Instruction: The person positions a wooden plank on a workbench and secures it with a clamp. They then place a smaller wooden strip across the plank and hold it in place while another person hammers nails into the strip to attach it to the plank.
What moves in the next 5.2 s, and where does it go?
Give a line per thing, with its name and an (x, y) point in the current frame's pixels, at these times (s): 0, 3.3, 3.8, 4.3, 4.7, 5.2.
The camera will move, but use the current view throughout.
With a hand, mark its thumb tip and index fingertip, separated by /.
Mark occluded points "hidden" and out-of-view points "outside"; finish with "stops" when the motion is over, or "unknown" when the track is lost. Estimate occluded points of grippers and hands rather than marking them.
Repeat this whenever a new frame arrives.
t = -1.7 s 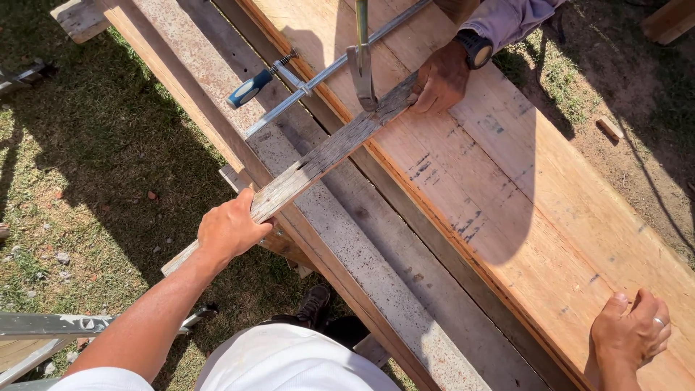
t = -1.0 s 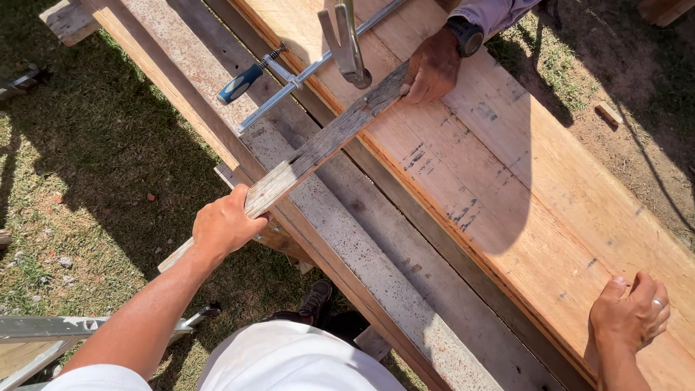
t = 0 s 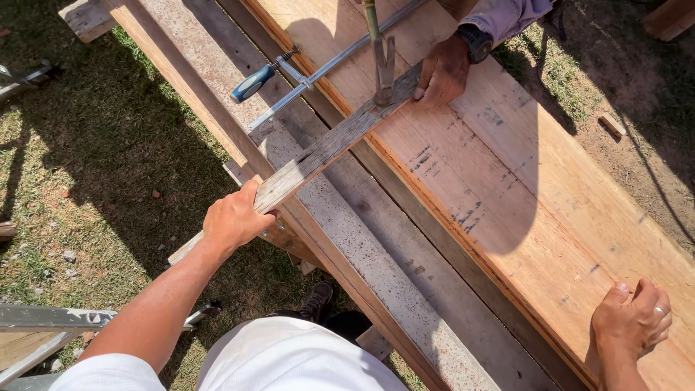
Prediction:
weathered gray wooden strip: (300, 168) (486, 99) stops
left hand: (271, 215)/(256, 185) (580, 347)/(589, 326) (585, 327)/(592, 289) (567, 302)/(569, 277) (586, 324)/(585, 283) (578, 321)/(587, 279)

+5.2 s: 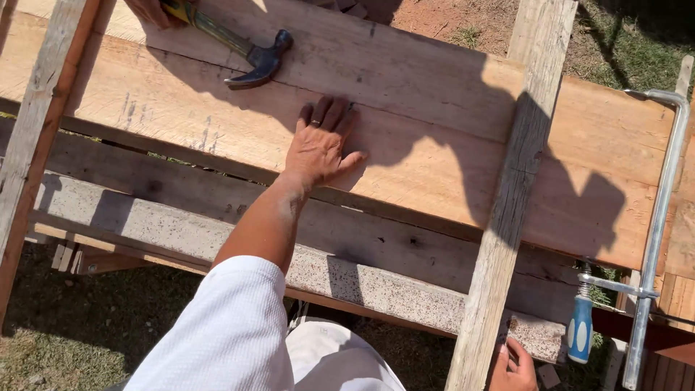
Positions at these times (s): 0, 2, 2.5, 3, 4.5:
pale weathered wooden strip: (513, 201) hidden (471, 278) (480, 273) (481, 270)
left hand: (364, 154)/(354, 111) (351, 142)/(345, 114) (288, 110)/(272, 78) (289, 114)/(273, 78) (287, 116)/(269, 81)

